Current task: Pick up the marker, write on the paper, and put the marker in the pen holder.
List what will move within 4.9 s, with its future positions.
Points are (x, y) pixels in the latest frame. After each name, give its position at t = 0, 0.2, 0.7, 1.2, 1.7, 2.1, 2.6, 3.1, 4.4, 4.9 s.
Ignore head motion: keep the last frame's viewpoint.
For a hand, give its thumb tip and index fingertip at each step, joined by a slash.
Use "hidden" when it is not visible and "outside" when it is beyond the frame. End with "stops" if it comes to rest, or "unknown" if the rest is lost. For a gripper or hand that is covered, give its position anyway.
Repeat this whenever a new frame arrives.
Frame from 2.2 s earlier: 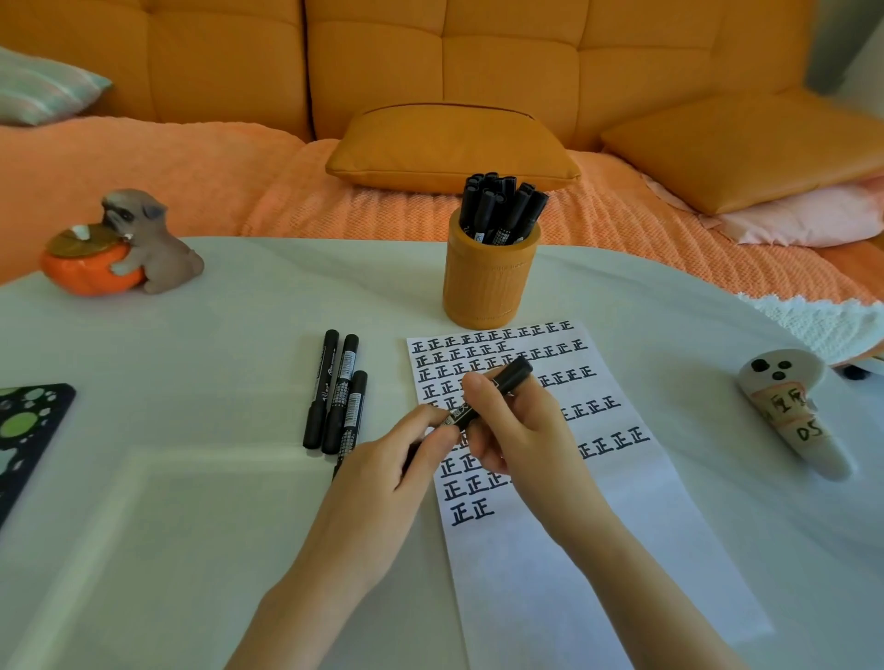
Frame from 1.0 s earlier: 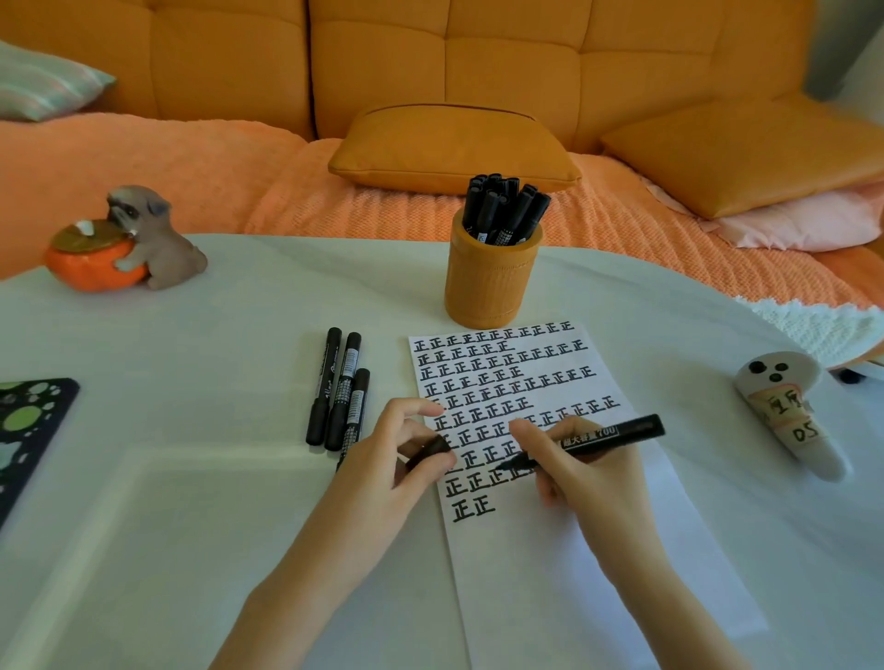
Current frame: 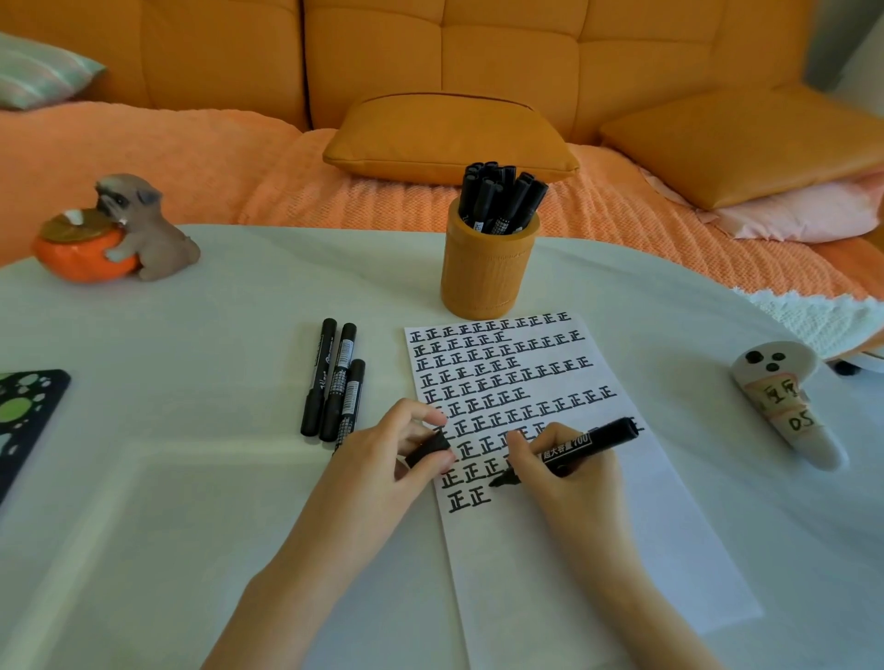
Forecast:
black marker: (568, 453) (574, 451) (571, 454) (574, 454) (577, 452) (570, 454) (570, 454) (569, 455) (594, 425) (555, 419)
black marker cap: (428, 448) (428, 448) (428, 449) (427, 449) (427, 450) (427, 450) (427, 449) (427, 449) (443, 441) (456, 443)
left hand: (458, 456)/(451, 427) (458, 456)/(452, 429) (459, 459)/(451, 435) (459, 458)/(452, 438) (458, 459)/(452, 439) (459, 459)/(452, 438) (458, 459)/(451, 437) (460, 460)/(453, 439) (469, 456)/(474, 429) (487, 462)/(473, 433)
right hand: (508, 431)/(517, 469) (522, 431)/(535, 473) (516, 433)/(528, 471) (517, 444)/(541, 477) (523, 436)/(546, 475) (512, 433)/(528, 474) (513, 446)/(536, 477) (512, 446)/(535, 478) (556, 378)/(536, 427) (523, 384)/(547, 425)

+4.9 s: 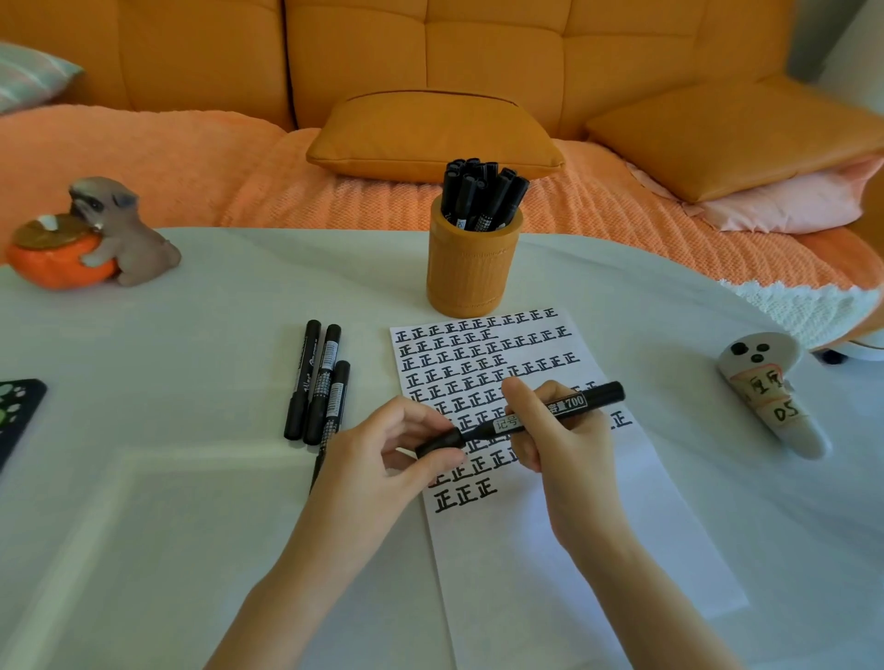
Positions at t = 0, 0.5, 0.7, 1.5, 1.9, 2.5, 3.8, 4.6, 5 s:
black marker: (539, 416) (511, 414) (512, 410) (466, 379) (517, 223) (502, 180) hidden hidden hidden
black marker: (330, 426) (330, 426) (330, 426) (330, 426) (330, 426) (330, 426) (330, 420) (416, 408) (454, 410)
black marker: (322, 384) (322, 384) (322, 384) (322, 384) (322, 384) (322, 384) (310, 377) (283, 398) (351, 356)
black marker: (303, 380) (303, 380) (303, 380) (303, 380) (303, 380) (303, 380) (286, 371) (42, 404) (42, 404)
black marker cap: (439, 443) (444, 439) (446, 435) (412, 388) hidden hidden hidden hidden hidden
black marker cap: (316, 472) (316, 472) (316, 472) hidden hidden hidden hidden (379, 446) (397, 447)
left hand: (470, 462)/(457, 433) (475, 456)/(463, 432) (475, 450)/(466, 426) (438, 378)/(441, 372) (379, 370)/(387, 363) (366, 385)/(373, 367) (358, 424)/(341, 391) (418, 426)/(424, 405) (442, 424)/(451, 440)
right hand: (506, 382)/(531, 422) (487, 393)/(512, 419) (486, 390)/(513, 419) (439, 385)/(445, 369) (521, 213)/(533, 169) (511, 175)/(516, 130) (442, 416)/(426, 413) (443, 383)/(436, 394) (467, 376)/(456, 402)

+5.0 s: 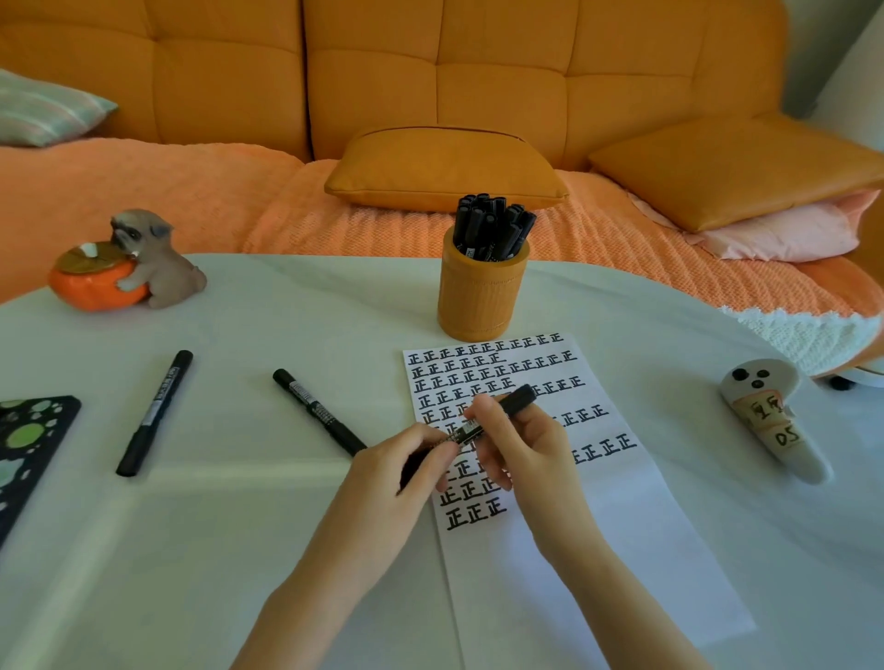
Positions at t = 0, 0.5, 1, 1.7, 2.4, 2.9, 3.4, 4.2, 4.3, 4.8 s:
black marker: (470, 430) (483, 435) (494, 441) (594, 460) (584, 476) (583, 473) (580, 475) stops
black marker cap: (414, 464) (427, 468) stops
left hand: (455, 443)/(463, 459) (470, 442)/(470, 468) (493, 446)/(487, 459) (462, 465)/(456, 437) (463, 470)/(455, 456) stops
right hand: (478, 398)/(467, 422) (488, 400)/(477, 428) (488, 409)/(492, 433) (524, 432)/(557, 467) (528, 443)/(553, 478) (533, 446)/(558, 484) (531, 445)/(556, 481) (532, 452)/(560, 487) (531, 451)/(561, 488) (527, 450)/(551, 484)

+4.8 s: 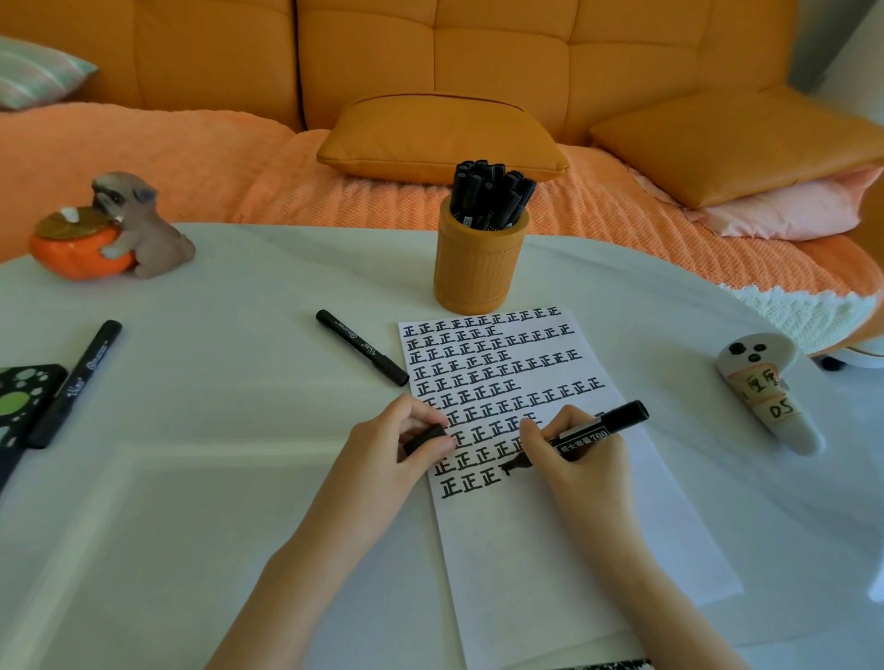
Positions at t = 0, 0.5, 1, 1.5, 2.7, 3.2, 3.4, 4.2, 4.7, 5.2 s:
black marker: (576, 438) (577, 440) (576, 440) (584, 438) (557, 414) (531, 414) (530, 406) (474, 397) (519, 186) (495, 186)
black marker cap: (424, 438) (424, 438) (424, 438) (424, 438) (457, 432) (461, 430) (460, 425) (424, 396) (487, 232) hidden
left hand: (458, 438)/(450, 425) (456, 438)/(450, 425) (458, 438)/(450, 425) (457, 439)/(450, 425) (485, 445)/(468, 424) (493, 441)/(476, 425) (494, 432)/(479, 419) (455, 371)/(456, 393) (409, 362)/(418, 361) (395, 361)/(401, 351)
right hand: (523, 420)/(547, 453) (525, 430)/(554, 457) (519, 429)/(551, 458) (533, 435)/(562, 457) (513, 385)/(542, 425) (503, 391)/(530, 427) (499, 383)/(521, 421) (461, 398)/(459, 383) (519, 181)/(569, 116) (497, 176)/(510, 138)

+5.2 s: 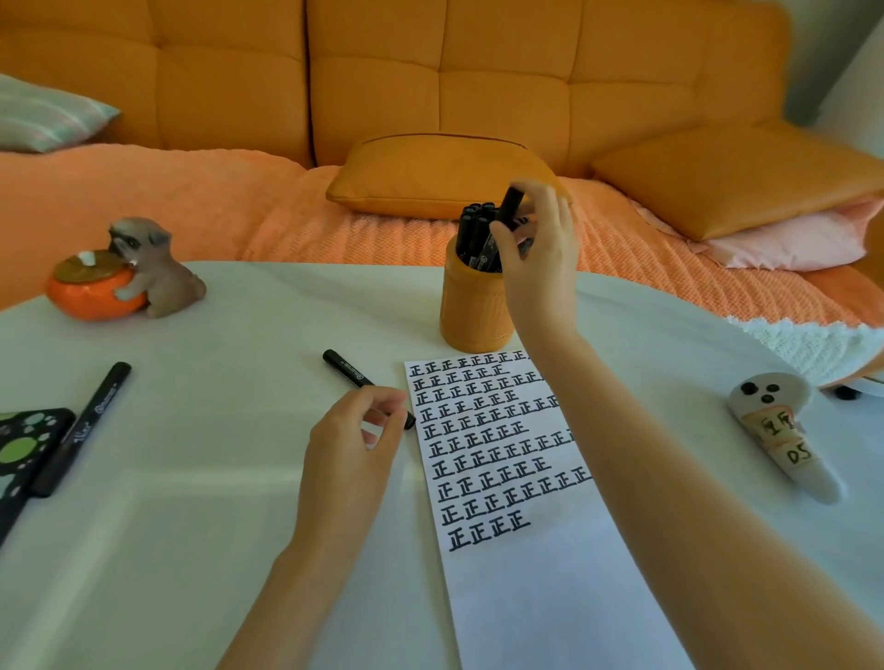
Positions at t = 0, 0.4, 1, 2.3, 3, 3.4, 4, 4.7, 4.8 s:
black marker: (363, 383) (363, 383) (363, 383) (454, 378) (483, 409) (494, 423) (611, 469) (608, 478) (608, 478)
black marker cap: (407, 420) (407, 420) (407, 420) (409, 421) (432, 452) (432, 470) stops
left hand: (401, 405)/(408, 395) (397, 405)/(406, 393) (389, 405)/(400, 394) (432, 417)/(436, 402) (466, 427)/(475, 448) (491, 441)/(489, 439) (464, 473)/(454, 447) (464, 477)/(463, 457) (463, 478)/(461, 458)
right hand: (502, 222)/(514, 185) (497, 224)/(500, 195) (482, 240)/(483, 218) (424, 372)/(444, 392) (455, 398)/(461, 436) (472, 409)/(483, 448) (552, 442)/(569, 479) (560, 457)/(579, 498) (559, 458)/(577, 499)

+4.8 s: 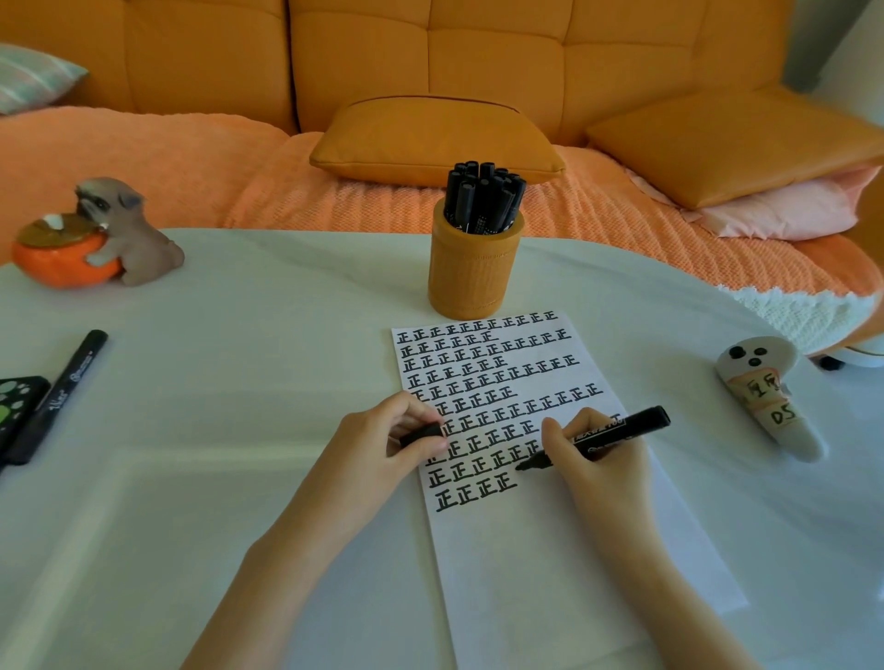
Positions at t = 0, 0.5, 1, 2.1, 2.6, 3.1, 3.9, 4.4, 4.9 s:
black marker: (595, 439) (599, 439) (595, 441) (603, 440) (593, 442) (599, 443) (603, 441) (614, 428) (563, 409)
black marker cap: (421, 435) (422, 436) (421, 435) (421, 435) (421, 435) (420, 436) (420, 435) (430, 427) (457, 434)
left hand: (450, 440)/(449, 421) (450, 441)/(448, 422) (450, 440)/(448, 421) (448, 440)/(447, 425) (448, 440)/(447, 424) (450, 441)/(449, 424) (448, 441)/(449, 425) (456, 436)/(462, 417) (490, 452)/(473, 423)
right hand: (547, 421)/(564, 459) (553, 422)/(576, 458) (549, 427)/(573, 463) (556, 426)/(579, 462) (544, 429)/(569, 468) (552, 434)/(577, 466) (556, 438)/(585, 464) (555, 404)/(578, 440) (520, 376)/(554, 420)

